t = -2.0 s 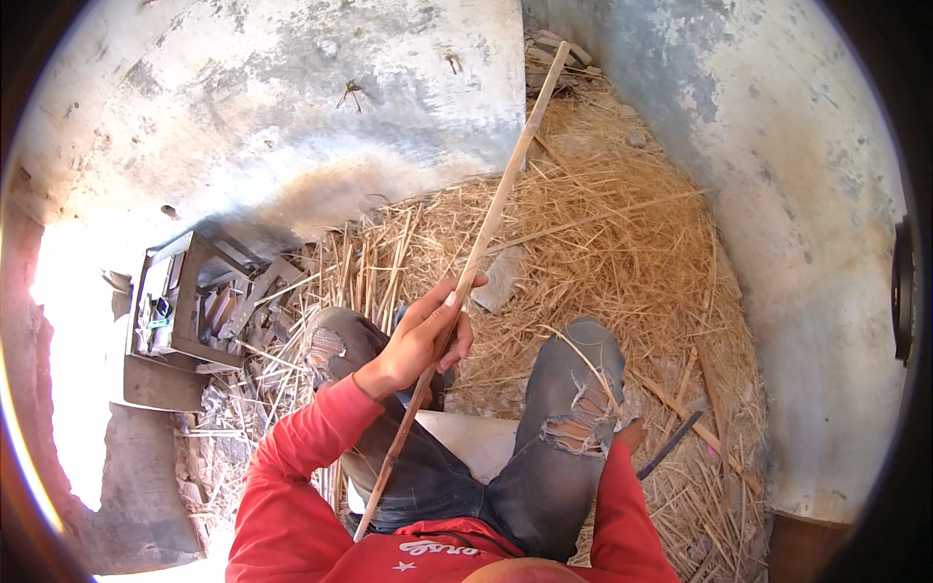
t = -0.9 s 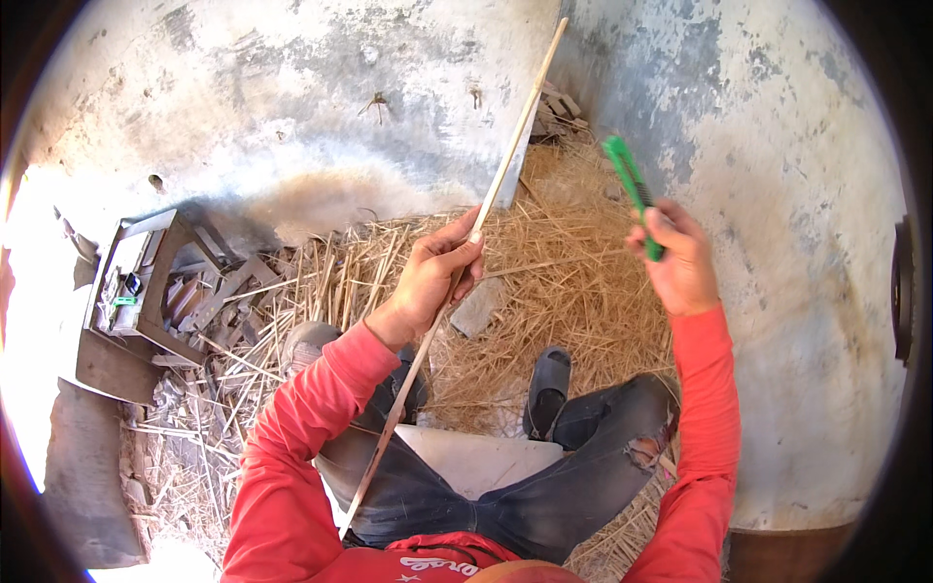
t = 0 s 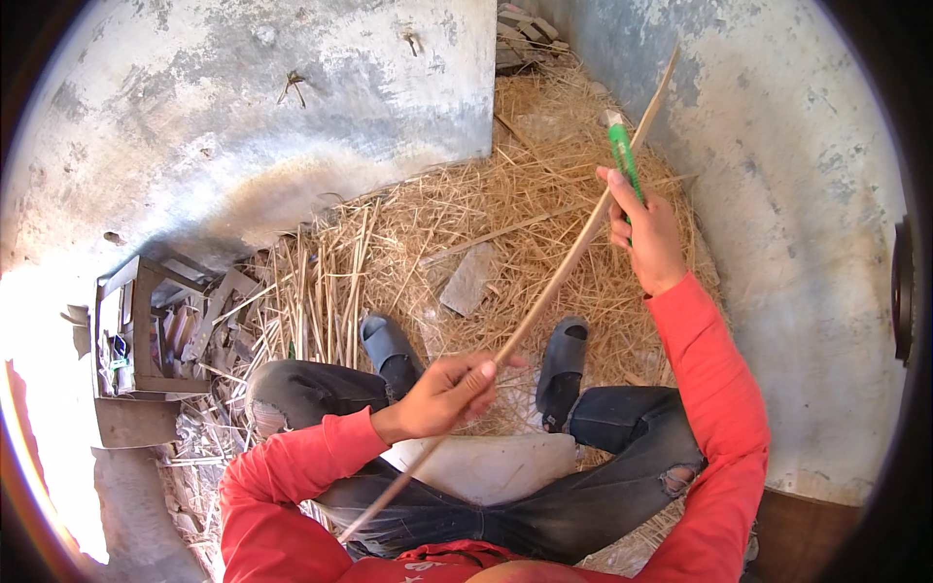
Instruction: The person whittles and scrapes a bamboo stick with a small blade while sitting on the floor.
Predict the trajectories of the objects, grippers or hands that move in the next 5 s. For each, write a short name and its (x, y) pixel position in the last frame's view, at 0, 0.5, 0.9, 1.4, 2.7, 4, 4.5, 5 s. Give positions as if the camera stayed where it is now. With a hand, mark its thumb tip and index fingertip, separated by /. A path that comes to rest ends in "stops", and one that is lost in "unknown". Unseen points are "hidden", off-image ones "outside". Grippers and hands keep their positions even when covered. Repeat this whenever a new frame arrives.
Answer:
long bamboo stick: (536, 310) (453, 281) (444, 281) (420, 297) (449, 324) (439, 326) (451, 336) (491, 349)
green utility knife: (625, 165) (523, 265) (478, 299) (547, 257) (602, 228) (671, 212) (504, 292) (662, 198)
left hand: (490, 364)/(519, 361) (449, 300)/(463, 281) (450, 309)/(455, 287) (418, 331)/(427, 299) (417, 358)/(447, 360) (422, 387)/(440, 349) (443, 391)/(455, 345) (447, 416)/(468, 376)
right hand: (616, 175)/(597, 187) (517, 287)/(533, 290) (464, 315)/(514, 314) (537, 277)/(556, 289) (603, 245)/(617, 289) (661, 211)/(668, 256) (492, 300)/(536, 327) (651, 193)/(668, 239)

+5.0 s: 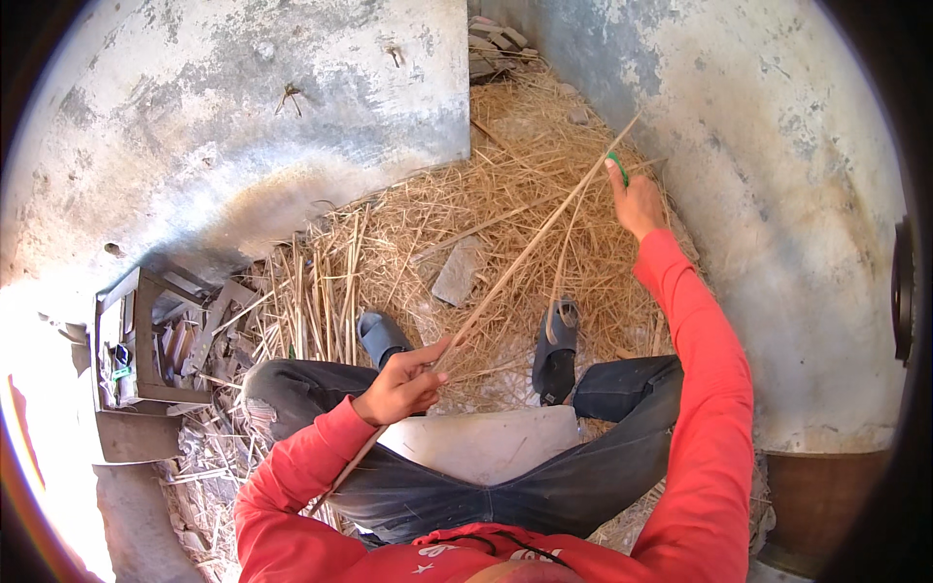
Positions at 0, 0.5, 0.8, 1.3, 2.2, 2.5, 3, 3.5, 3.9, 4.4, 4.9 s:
long bamboo stick: (478, 312) (484, 318) (464, 286) (429, 295) (424, 309) (444, 315) (462, 283) (435, 284) (428, 292) (440, 297) (433, 300)
green utility knife: (618, 168) (671, 176) (601, 192) (557, 219) (486, 209) (648, 161) (502, 193) (462, 299) (449, 310) (569, 164) (480, 232)
left hand: (443, 377)/(460, 340) (419, 409)/(436, 375) (408, 380)/(429, 348) (414, 326)/(440, 313) (418, 347)/(434, 329) (427, 360)/(446, 339) (455, 328)/(460, 295) (431, 318)/(431, 290) (427, 338)/(430, 311) (429, 359)/(435, 325) (427, 347)/(437, 319)
right hand: (607, 164)/(629, 205) (665, 167)/(674, 205) (588, 195)/(625, 230) (545, 226)/(579, 236) (481, 217)/(520, 250) (639, 154)/(639, 180) (478, 207)/(480, 229) (450, 304)/(487, 314) (438, 317)/(484, 321) (567, 163)/(591, 203) (464, 247)/(510, 277)

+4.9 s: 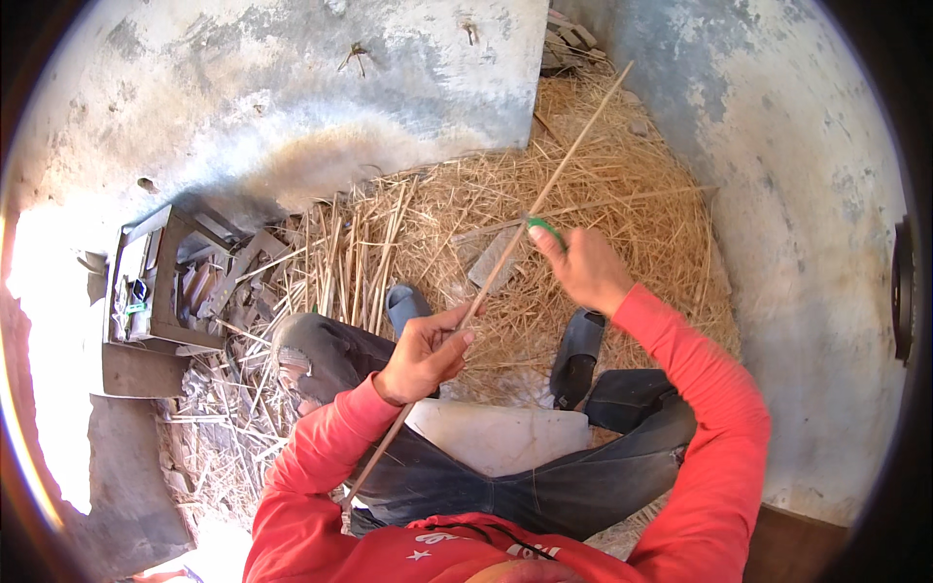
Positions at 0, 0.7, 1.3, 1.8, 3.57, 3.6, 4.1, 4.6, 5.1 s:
long bamboo stick: (485, 289) (512, 323) (547, 288) (507, 269) (519, 284) (518, 284) (527, 280) (476, 256) (493, 264)
green utility knife: (545, 230) (718, 171) (644, 174) (557, 265) (698, 171) (687, 170) (648, 157) (476, 307) (509, 274)
left hand: (471, 335)/(485, 308) (454, 385)/(471, 349) (493, 353)/(520, 346) (492, 316)/(508, 298) (456, 348)/(478, 353) (457, 346)/(480, 351) (468, 353)/(489, 347) (450, 319)/(458, 298) (458, 335)/(465, 312)
right hand: (528, 242)/(564, 281) (713, 158)/(706, 200) (622, 168)/(617, 196) (544, 272)/(555, 290) (685, 168)/(676, 199) (674, 167)/(664, 197) (618, 159)/(612, 174) (464, 318)/(505, 321) (495, 285)/(530, 292)

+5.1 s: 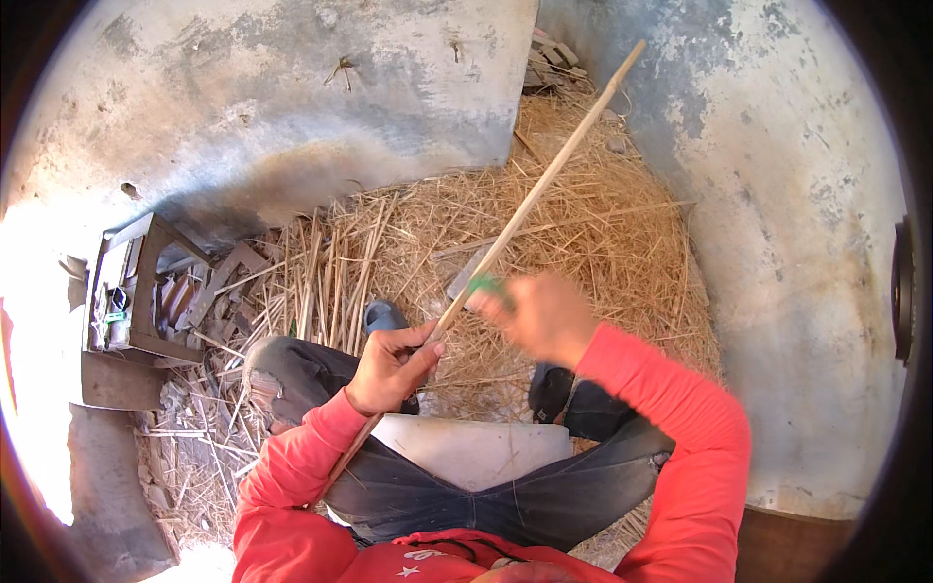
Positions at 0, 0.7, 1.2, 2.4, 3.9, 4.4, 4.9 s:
long bamboo stick: (475, 278) (467, 293) (466, 302) (487, 391) (503, 350) (486, 277) (524, 322)
green utility knife: (491, 289) (566, 223) (527, 251) (601, 250) (756, 158) (559, 235) (694, 178)
left hand: (441, 349)/(447, 327) (456, 350)/(452, 321) (448, 351)/(444, 325) (465, 436)/(468, 404) (367, 479)/(376, 454) (451, 347)/(470, 324) (468, 386)/(482, 368)
right hand: (479, 299)/(512, 307) (567, 230)/(588, 275) (515, 254)/(545, 284) (596, 253)/(610, 281) (752, 147)/(740, 181) (549, 240)/(560, 275) (692, 174)/(683, 216)

